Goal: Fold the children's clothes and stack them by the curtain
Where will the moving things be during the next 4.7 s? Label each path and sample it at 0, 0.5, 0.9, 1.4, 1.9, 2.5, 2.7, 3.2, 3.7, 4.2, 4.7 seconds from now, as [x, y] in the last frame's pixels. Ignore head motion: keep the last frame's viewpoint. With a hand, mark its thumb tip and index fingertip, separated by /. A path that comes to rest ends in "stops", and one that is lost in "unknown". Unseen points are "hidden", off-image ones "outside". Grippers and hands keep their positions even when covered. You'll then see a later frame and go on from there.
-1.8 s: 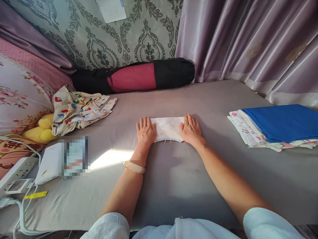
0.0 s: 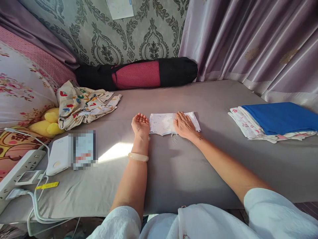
left hand: [139, 115]/[139, 115] [138, 115]/[139, 115] [138, 116]/[138, 115] [138, 116]/[138, 114] [138, 115]/[138, 115] [137, 115]/[137, 115] [137, 115]/[137, 115] [133, 115]/[134, 115] [136, 114]/[136, 114] [141, 112]/[142, 112] [163, 120]/[165, 116]
right hand: [175, 120]/[176, 114] [167, 119]/[169, 113] [165, 119]/[166, 112] [163, 120]/[164, 114] [157, 121]/[159, 115] [152, 122]/[154, 114] [152, 122]/[154, 114] [148, 123]/[150, 116] [155, 121]/[157, 113] [160, 121]/[160, 115] [170, 120]/[171, 113]

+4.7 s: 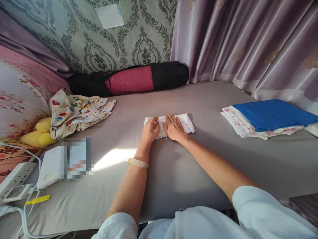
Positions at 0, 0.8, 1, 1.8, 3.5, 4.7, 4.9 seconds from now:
folded white child's garment: [169, 125] [168, 126] [167, 125] [168, 125] [285, 104] [262, 113] [265, 115]
left hand: [158, 124]/[159, 119] [143, 124]/[143, 123] [142, 124]/[143, 127] [148, 123]/[146, 126] [256, 107]/[252, 110] [220, 120]/[213, 121] [194, 123]/[186, 124]
right hand: [164, 123]/[165, 116] [193, 115]/[189, 116] [192, 116]/[190, 118] [187, 118]/[194, 122] unknown

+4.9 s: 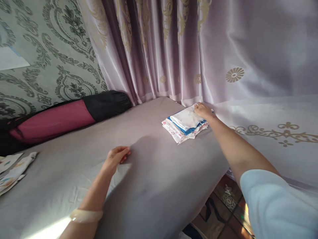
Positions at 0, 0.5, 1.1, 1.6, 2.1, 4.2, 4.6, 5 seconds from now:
folded white child's garment: [189, 118] [188, 117] [162, 127] stops
child's shirt with colorful letters: [5, 176] [5, 176] [5, 176] [5, 176] [5, 176] outside outside outside
left hand: [133, 148]/[130, 150] [100, 176]/[97, 176] [98, 178]/[96, 178] [98, 177]/[98, 178] [93, 175]/[91, 178] outside outside outside
right hand: [196, 105]/[196, 106] [195, 107]/[195, 108] [176, 115]/[180, 111] [175, 119]/[179, 115] [147, 145]/[150, 136] [136, 155]/[138, 145] stops

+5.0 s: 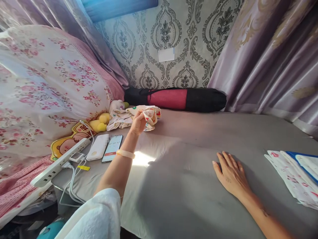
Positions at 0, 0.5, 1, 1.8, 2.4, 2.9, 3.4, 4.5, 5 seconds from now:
child's shirt with colorful letters: [148, 116] [167, 127] [182, 139] [180, 129] [195, 130] [228, 127] [216, 125] [200, 106] [215, 109]
left hand: [147, 112]/[143, 113] [167, 123]/[165, 124] [186, 133]/[184, 131] [200, 145]/[186, 148] [196, 152]/[193, 150] [189, 129]/[192, 127] [173, 75]/[176, 76] [178, 62]/[180, 65] [189, 63]/[184, 70]
right hand: [216, 163]/[218, 155] [208, 148]/[204, 143] [199, 138]/[194, 135] [196, 119]/[194, 127] [228, 118]/[220, 122] outside/[313, 101] outside [281, 60]/[265, 68] [315, 59]/[281, 76]

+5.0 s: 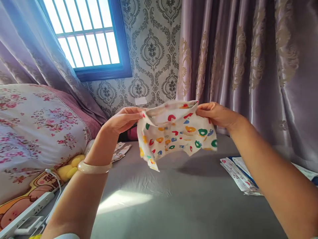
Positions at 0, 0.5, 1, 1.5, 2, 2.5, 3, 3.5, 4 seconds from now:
child's shirt with colorful letters: [174, 135] [173, 142] [167, 142] [167, 136] [170, 141] [170, 195] [172, 198] [173, 201] [174, 195]
right hand: [190, 114]/[189, 118] [190, 120]/[190, 122] [185, 119]/[187, 120] [187, 110]/[185, 111] [201, 112]/[199, 110] [195, 109]/[195, 110] [183, 149]/[184, 151] [184, 153]/[180, 154] [183, 151]/[180, 152]

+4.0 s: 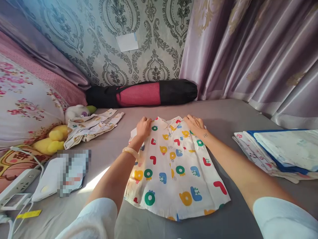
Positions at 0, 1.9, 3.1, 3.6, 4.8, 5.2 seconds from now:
child's shirt with colorful letters: [174, 166] [172, 162] [172, 158] stops
right hand: [189, 121]/[185, 123] [200, 122]/[200, 123] [208, 155]/[214, 163] [209, 173]/[225, 182] stops

